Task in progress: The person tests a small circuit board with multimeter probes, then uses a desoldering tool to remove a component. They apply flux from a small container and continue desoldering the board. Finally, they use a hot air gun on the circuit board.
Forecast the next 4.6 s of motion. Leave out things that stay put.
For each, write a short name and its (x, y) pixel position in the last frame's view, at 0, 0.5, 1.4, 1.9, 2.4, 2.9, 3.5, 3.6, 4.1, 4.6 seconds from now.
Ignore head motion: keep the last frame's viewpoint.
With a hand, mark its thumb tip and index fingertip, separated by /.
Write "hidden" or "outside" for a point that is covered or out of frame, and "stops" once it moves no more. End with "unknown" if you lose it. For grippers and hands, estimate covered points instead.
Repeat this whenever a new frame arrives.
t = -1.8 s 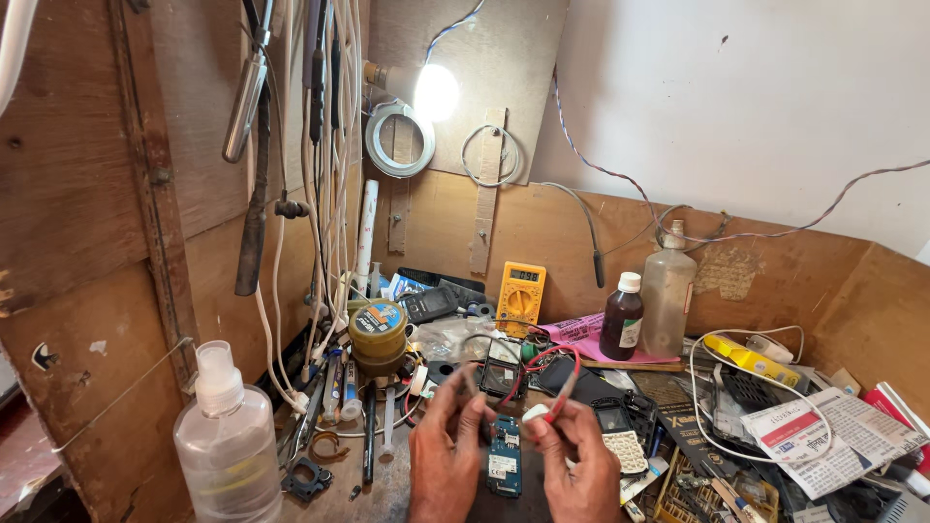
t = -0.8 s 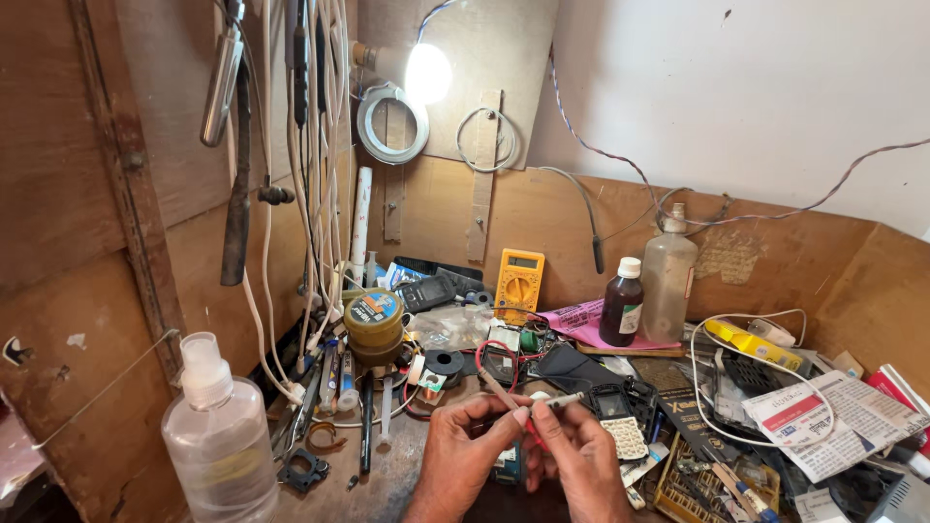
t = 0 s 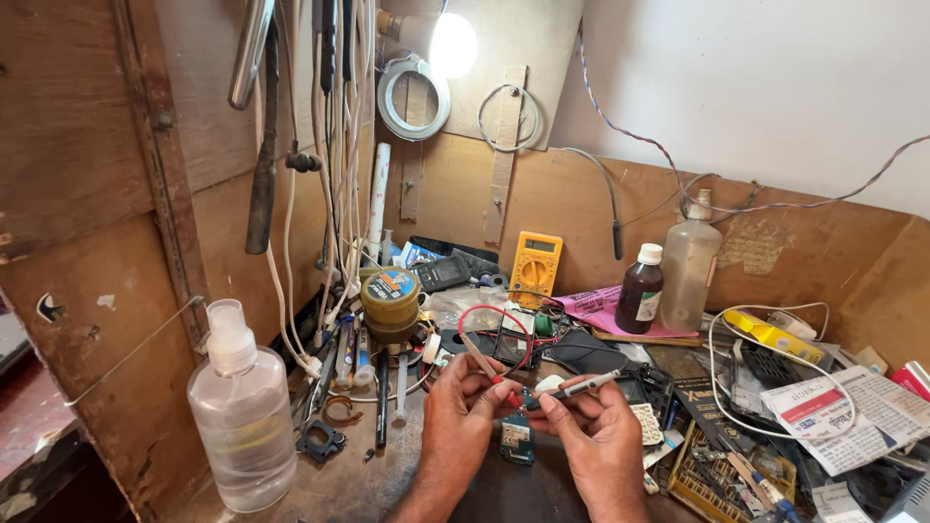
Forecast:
red multimeter probe: (487, 368) (486, 367) (468, 369) (470, 370) (474, 368) (474, 369) (475, 371) (475, 371) (476, 370) (472, 354)
black multimeter probe: (580, 386) (579, 385) (578, 403) (575, 405) (576, 404) (575, 406) (574, 407) (575, 407) (573, 408) (576, 393)
left hand: (505, 386)/(501, 371) (505, 388)/(502, 370) (487, 379)/(479, 368) (488, 379)/(481, 370) (489, 380)/(483, 367) (489, 381)/(483, 370) (489, 381)/(483, 370) (490, 379)/(483, 368) (489, 379)/(484, 367) (495, 372)/(483, 360)
right hand: (550, 400)/(561, 385) (548, 400)/(561, 390) (542, 404)/(549, 400) (540, 405)/(547, 403) (539, 405)/(548, 402) (539, 406)/(546, 404) (539, 407)/(547, 406) (537, 406)/(548, 405) (538, 406)/(546, 404) (546, 397)/(557, 388)

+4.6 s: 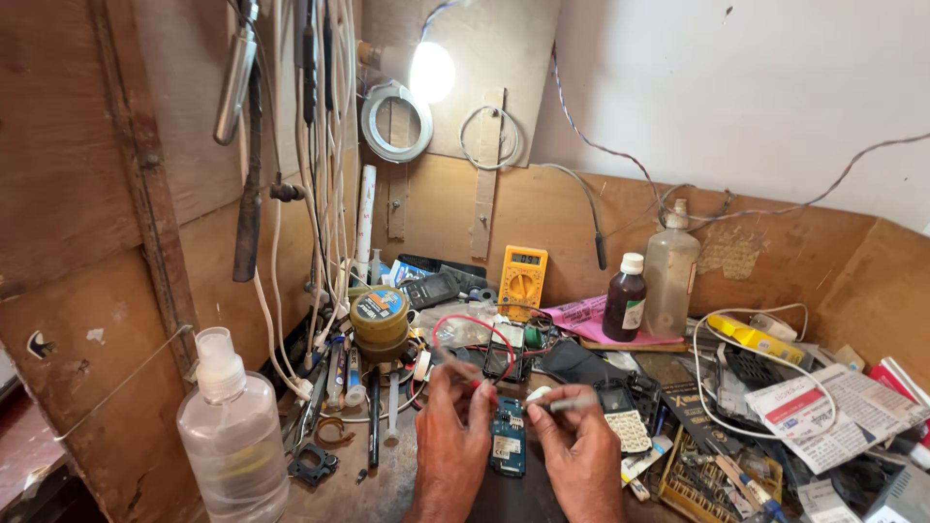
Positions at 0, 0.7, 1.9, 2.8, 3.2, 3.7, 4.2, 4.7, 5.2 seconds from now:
small blue-green phone circuit board: (507, 437) (507, 437) (519, 418) (507, 433) (507, 432) (511, 437) (521, 429) (513, 440) (515, 440)
red multimeter probe: (462, 369) (484, 365) (460, 326) stops
black multimeter probe: (567, 404) (500, 385) (473, 322) stops
purple-handled soldering iron: hidden hidden hidden hidden hidden outside outside outside (810, 468)
left hand: (484, 386)/(472, 375) (510, 388)/(503, 388) (529, 439)/(495, 396) (513, 416)/(515, 386) (512, 416)/(513, 385) (517, 413)/(508, 399) (514, 416)/(517, 394) (488, 379)/(499, 392) (517, 400)/(508, 400)
right hand: (536, 408)/(547, 400) (531, 414)/(538, 384) (553, 401)/(568, 388) (548, 406)/(554, 407) (549, 409)/(554, 409) (600, 410)/(604, 399) outside outside (766, 454)/(766, 429)

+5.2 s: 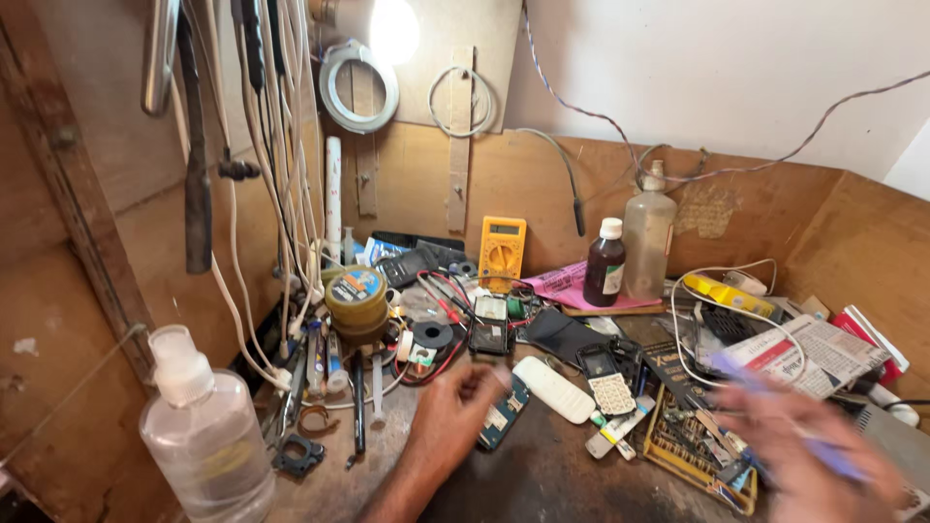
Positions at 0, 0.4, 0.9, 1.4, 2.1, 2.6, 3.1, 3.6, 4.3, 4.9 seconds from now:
small blue-green phone circuit board: (503, 413) (488, 394) (485, 390) stops
purple-handled soldering iron: (792, 421) (598, 393) (590, 414) (578, 419) stops
left hand: (504, 373)/(494, 374) (488, 411)/(481, 378) (493, 407)/(469, 376) (480, 400)/(469, 368) stops
right hand: (747, 408)/(746, 384) (577, 379)/(572, 368) (554, 405)/(555, 399) (547, 413)/(548, 400) stops

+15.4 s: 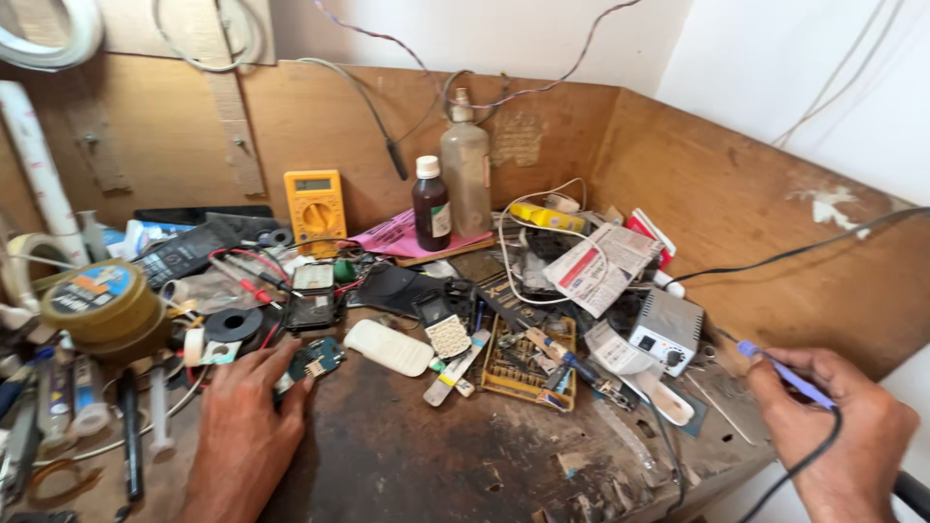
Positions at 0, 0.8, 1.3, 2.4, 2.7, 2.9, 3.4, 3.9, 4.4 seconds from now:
small blue-green phone circuit board: (310, 363) (317, 361) (315, 341) (345, 350) (345, 356) (336, 360) (302, 359) stops
purple-handled soldering iron: (786, 373) (728, 386) hidden hidden hidden hidden hidden hidden hidden
left hand: (306, 383)/(292, 339) (309, 383)/(301, 343) (312, 365)/(284, 316) (331, 380)/(300, 320) (311, 361)/(318, 339) (323, 369)/(327, 340) (269, 344)/(320, 347) (256, 341)/(317, 348) (280, 356)/(311, 333)
right hand: (763, 361)/(773, 357) (732, 404)/(729, 366) (711, 361)/(715, 340) (366, 354)/(360, 354) (370, 350)/(366, 345) (351, 359)/(344, 346) (337, 365)/(326, 352) (308, 416)/(320, 345) (307, 414)/(321, 347)

